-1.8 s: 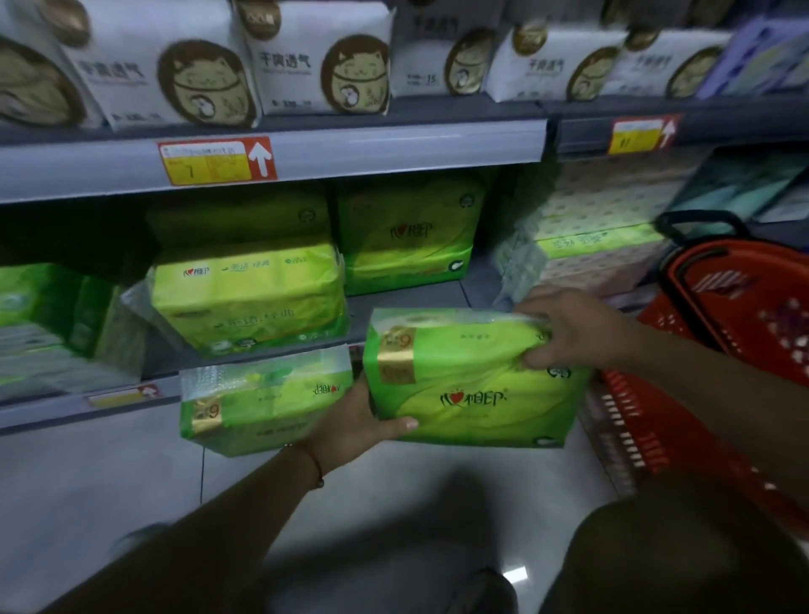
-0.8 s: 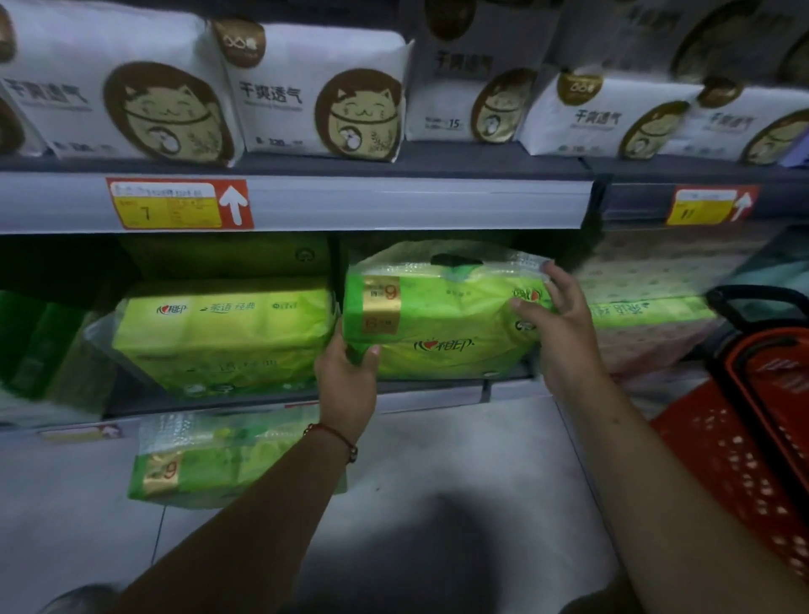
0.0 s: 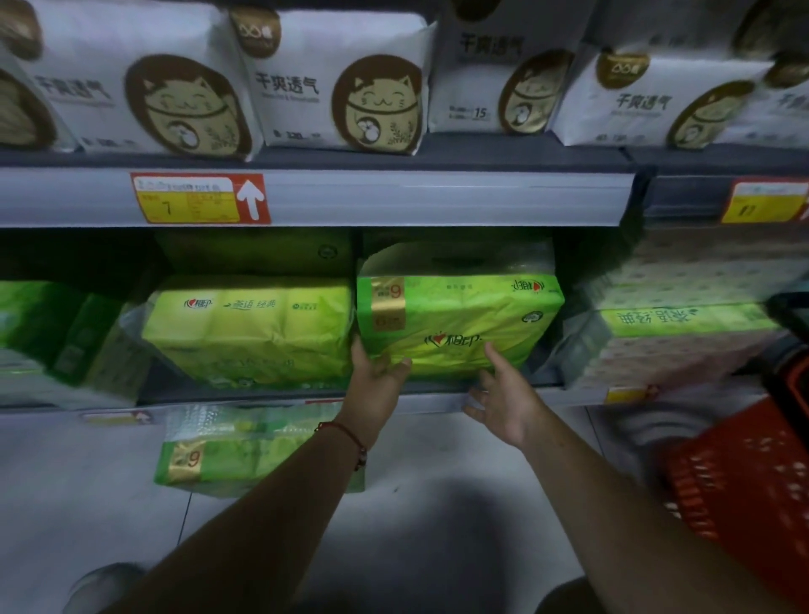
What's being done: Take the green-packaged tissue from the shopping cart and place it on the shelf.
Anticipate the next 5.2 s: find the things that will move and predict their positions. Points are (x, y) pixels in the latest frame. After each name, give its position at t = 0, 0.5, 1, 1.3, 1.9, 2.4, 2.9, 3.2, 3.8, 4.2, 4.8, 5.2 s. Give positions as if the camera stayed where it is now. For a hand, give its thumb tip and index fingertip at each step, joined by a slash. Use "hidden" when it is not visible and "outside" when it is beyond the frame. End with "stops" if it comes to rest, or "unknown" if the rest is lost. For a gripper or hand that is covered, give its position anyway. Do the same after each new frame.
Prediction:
green tissue pack: (455, 319) (442, 336) stops
green tissue pack: (247, 453) (247, 453) (247, 453) (236, 464) (243, 461) (274, 427) (357, 391) (419, 358) (457, 284) (459, 285) (462, 263) (461, 268)
left hand: (409, 364)/(365, 330) (301, 451)/(297, 378) (198, 510)/(186, 437) (201, 506)/(197, 441) (205, 468)/(197, 452) (190, 447)/(183, 384) (243, 456)/(231, 341) (306, 427)/(305, 366) (370, 315)/(322, 274) (399, 370)/(342, 308) (394, 359)/(408, 276) (455, 374)/(481, 318)
right hand: (480, 340)/(479, 353) (362, 458)/(383, 390) (319, 491)/(308, 406) (334, 482)/(313, 404) (320, 457)/(325, 445) (407, 430)/(420, 389) (508, 354)/(508, 322) (536, 386)/(535, 339) (542, 310)/(577, 261) (478, 397)/(489, 330) (485, 357)/(494, 282) (523, 357)/(532, 292)

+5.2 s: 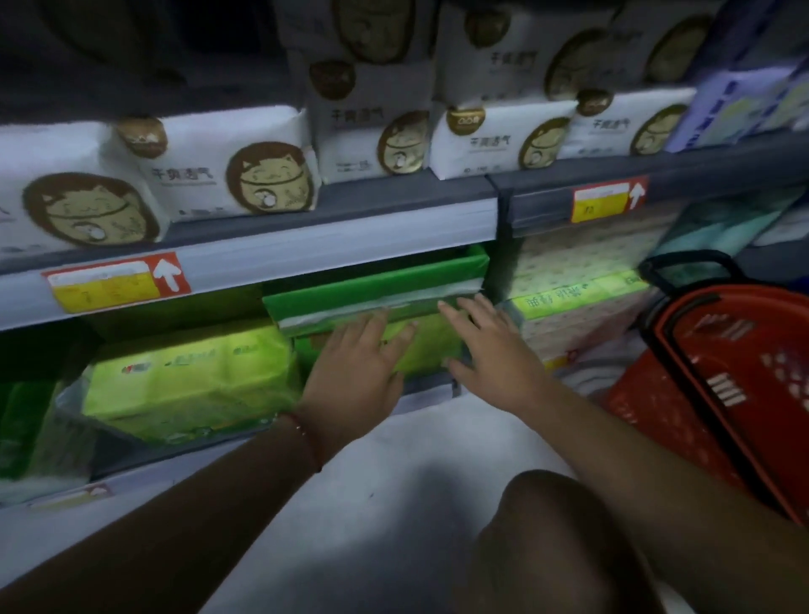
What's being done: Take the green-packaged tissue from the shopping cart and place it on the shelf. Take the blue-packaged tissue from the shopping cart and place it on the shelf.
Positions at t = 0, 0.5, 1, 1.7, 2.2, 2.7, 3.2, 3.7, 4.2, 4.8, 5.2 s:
green tissue pack: (377, 291) (377, 252) (377, 252) hidden hidden hidden hidden hidden hidden hidden hidden
left hand: (390, 384)/(403, 331) (780, 222)/(644, 165) unknown
right hand: (445, 357)/(442, 299) outside unknown

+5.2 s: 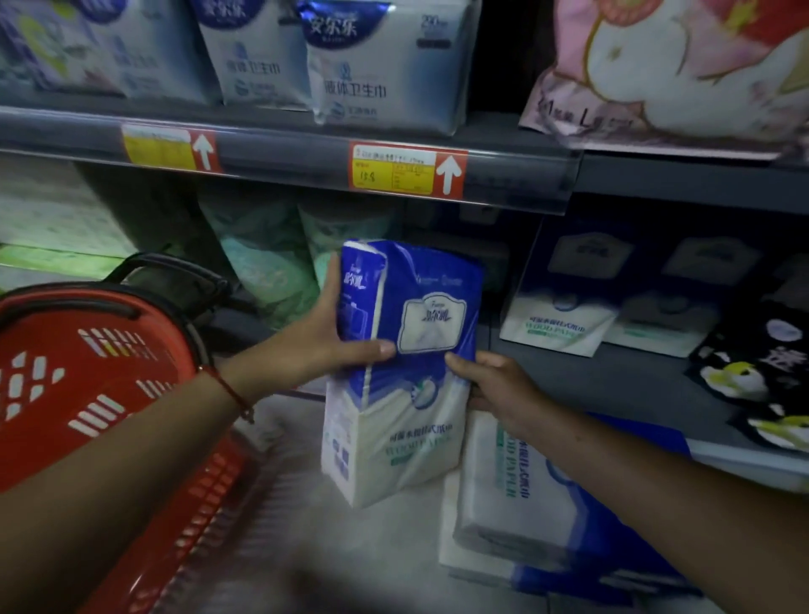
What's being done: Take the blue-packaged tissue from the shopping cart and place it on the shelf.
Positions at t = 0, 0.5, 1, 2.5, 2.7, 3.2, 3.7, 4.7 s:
blue and white tissue pack: (404, 370) (444, 295) (464, 289) (483, 276) (483, 276) (483, 276) (483, 276) hidden
blue and white tissue pack: (569, 500) (569, 500) (569, 500) (569, 500) (583, 485) (579, 474) (495, 342) (450, 299)
left hand: (395, 354)/(350, 256) (412, 321)/(395, 263) (427, 328)/(412, 287) (459, 368)/(452, 322) (516, 423)/(504, 389) (528, 434)/(519, 447) (429, 364)/(444, 360) (419, 333)/(416, 318)
right hand: (445, 358)/(440, 362) (493, 296)/(491, 285) (482, 338)/(486, 302) (476, 388)/(480, 344) (557, 437)/(561, 397) (630, 444)/(647, 444) (554, 374)/(537, 398) (467, 325)/(476, 312)

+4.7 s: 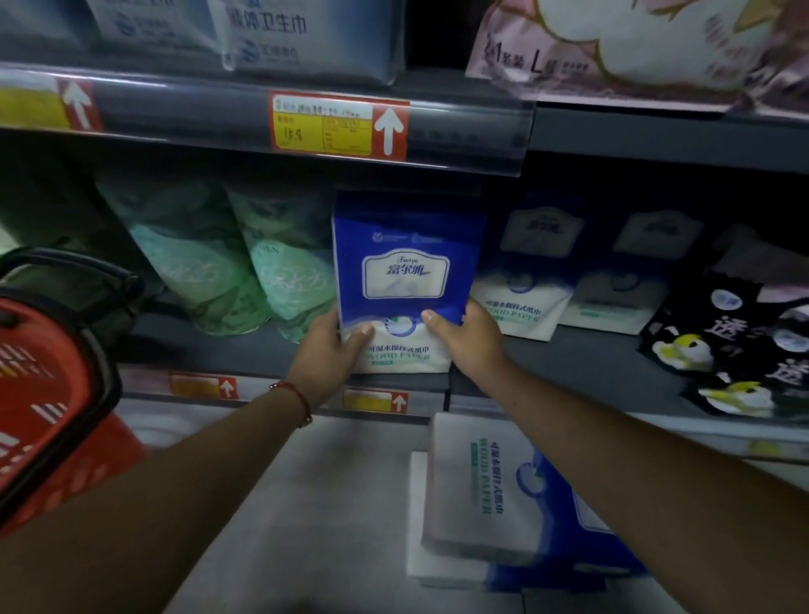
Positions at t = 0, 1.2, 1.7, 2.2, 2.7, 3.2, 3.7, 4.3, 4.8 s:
blue and white tissue pack: (525, 496) (525, 496) (539, 501) (528, 540) (583, 560) (659, 496) (614, 324) (546, 301) (539, 293)
left hand: (372, 325)/(369, 309) (502, 479)/(505, 422) (518, 495)/(515, 423) (532, 513)/(526, 479) (566, 503)/(564, 500) (622, 434)/(605, 451) (541, 360)/(541, 306) (514, 348)/(474, 274) (511, 349)/(477, 272)
right hand: (425, 313)/(433, 300) (593, 516)/(590, 446) (624, 513)/(635, 550) (624, 518)/(624, 551) (641, 513)/(655, 534) (691, 426)/(678, 419) (662, 328)/(695, 287) (571, 322)/(604, 297) (562, 339)/(583, 291)

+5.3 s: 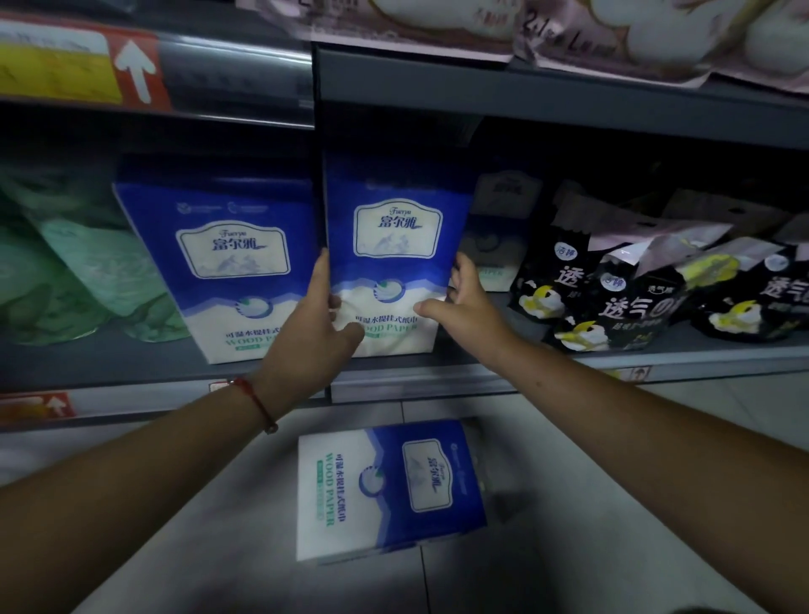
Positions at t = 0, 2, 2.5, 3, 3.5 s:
blue and white tissue pack: (389, 489) (401, 516) (519, 457) (557, 271) (539, 277)
left hand: (360, 318)/(323, 242) (376, 492)/(370, 472) (459, 437)/(440, 442) (506, 333)/(478, 263) (483, 332)/(456, 265)
right hand: (415, 312)/(436, 259) (465, 470)/(471, 479) (560, 455)/(570, 441) (560, 280)/(594, 256) (520, 293)/(568, 258)

